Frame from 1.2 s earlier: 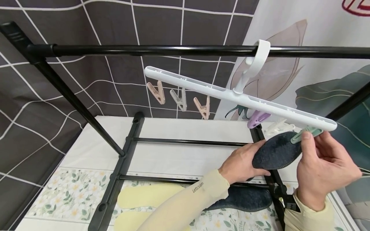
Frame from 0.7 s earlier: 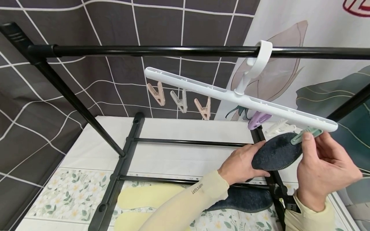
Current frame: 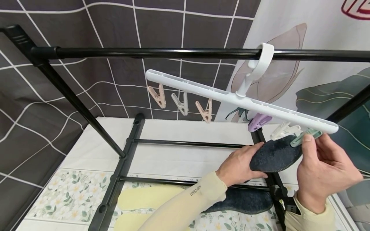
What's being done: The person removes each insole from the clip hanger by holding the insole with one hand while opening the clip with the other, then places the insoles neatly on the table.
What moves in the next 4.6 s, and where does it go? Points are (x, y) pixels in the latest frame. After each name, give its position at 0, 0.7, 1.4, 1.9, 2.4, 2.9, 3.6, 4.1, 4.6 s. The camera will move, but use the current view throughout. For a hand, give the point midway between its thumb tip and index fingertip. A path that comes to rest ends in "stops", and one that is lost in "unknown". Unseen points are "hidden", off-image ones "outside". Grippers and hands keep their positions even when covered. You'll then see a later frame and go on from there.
dark navy insole: (274, 154) (273, 155) (272, 156) (270, 156) (270, 156) (269, 154) (265, 152) (258, 153) (253, 160)
right hand: (323, 135) (323, 135) (323, 135) (323, 135) (327, 135) (329, 135) (331, 136) stops

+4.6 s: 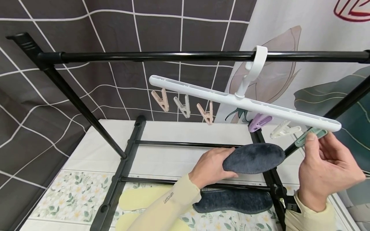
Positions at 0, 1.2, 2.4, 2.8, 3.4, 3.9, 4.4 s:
dark navy insole: (251, 159) (232, 177) (229, 194) (229, 196) (231, 204) (231, 211) (234, 221)
left hand: (240, 163) (227, 178) (226, 196) (226, 199) (230, 207) (232, 216) (239, 226)
right hand: (326, 133) (329, 131) (328, 131) (295, 133) (264, 142) (249, 145) (245, 145)

